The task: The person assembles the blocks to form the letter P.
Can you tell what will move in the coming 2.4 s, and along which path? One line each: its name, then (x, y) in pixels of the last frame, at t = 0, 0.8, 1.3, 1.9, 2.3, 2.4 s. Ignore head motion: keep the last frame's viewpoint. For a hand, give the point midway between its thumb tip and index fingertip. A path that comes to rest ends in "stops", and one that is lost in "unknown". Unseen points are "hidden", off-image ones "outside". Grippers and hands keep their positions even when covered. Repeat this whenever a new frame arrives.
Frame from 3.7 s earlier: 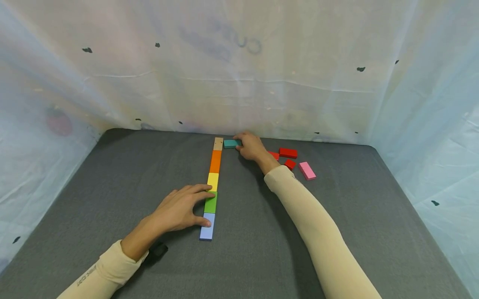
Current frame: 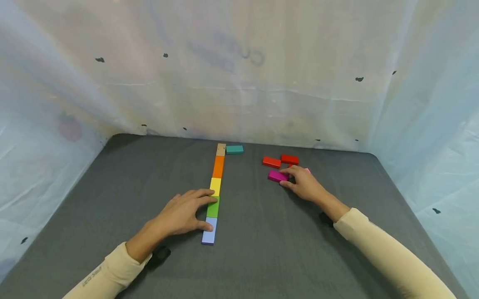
magenta block: (278, 177) (279, 171) (275, 168) (273, 163) (268, 159) (266, 158)
right hand: (277, 179) (278, 173) (274, 169) (271, 164) (266, 159) (264, 158)

